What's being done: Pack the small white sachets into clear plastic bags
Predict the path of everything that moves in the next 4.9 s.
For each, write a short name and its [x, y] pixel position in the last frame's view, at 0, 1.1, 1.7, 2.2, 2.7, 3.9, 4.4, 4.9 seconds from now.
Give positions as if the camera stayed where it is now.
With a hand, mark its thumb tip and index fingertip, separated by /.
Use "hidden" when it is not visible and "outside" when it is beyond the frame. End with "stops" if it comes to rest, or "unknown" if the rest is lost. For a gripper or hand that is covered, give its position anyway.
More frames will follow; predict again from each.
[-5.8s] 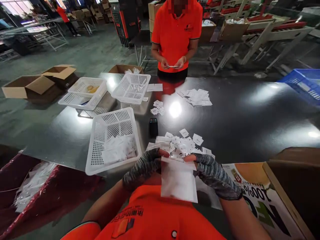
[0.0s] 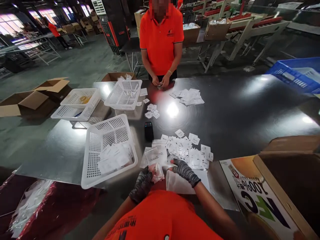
bunch of small white sachets: [158, 173] [166, 165] [164, 169] [167, 167] [170, 164] hidden hidden hidden
clear plastic bag: [155, 156] [155, 156] [155, 156] [156, 161] [157, 169] hidden [160, 178] [157, 178]
left hand: [158, 168]/[157, 167] [164, 162]/[166, 163] [165, 163]/[164, 164] unknown
right hand: [167, 165]/[168, 162] [168, 164]/[169, 165] [160, 166]/[160, 169] unknown

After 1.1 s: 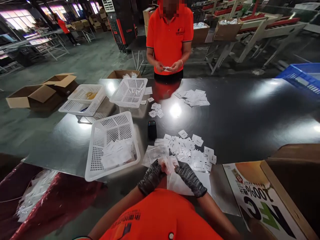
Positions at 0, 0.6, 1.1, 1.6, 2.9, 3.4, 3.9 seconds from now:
clear plastic bag: [157, 154] [157, 154] [158, 160] [160, 168] hidden [164, 176] [161, 176]
right hand: [171, 164]/[171, 165] [162, 166]/[162, 168] unknown

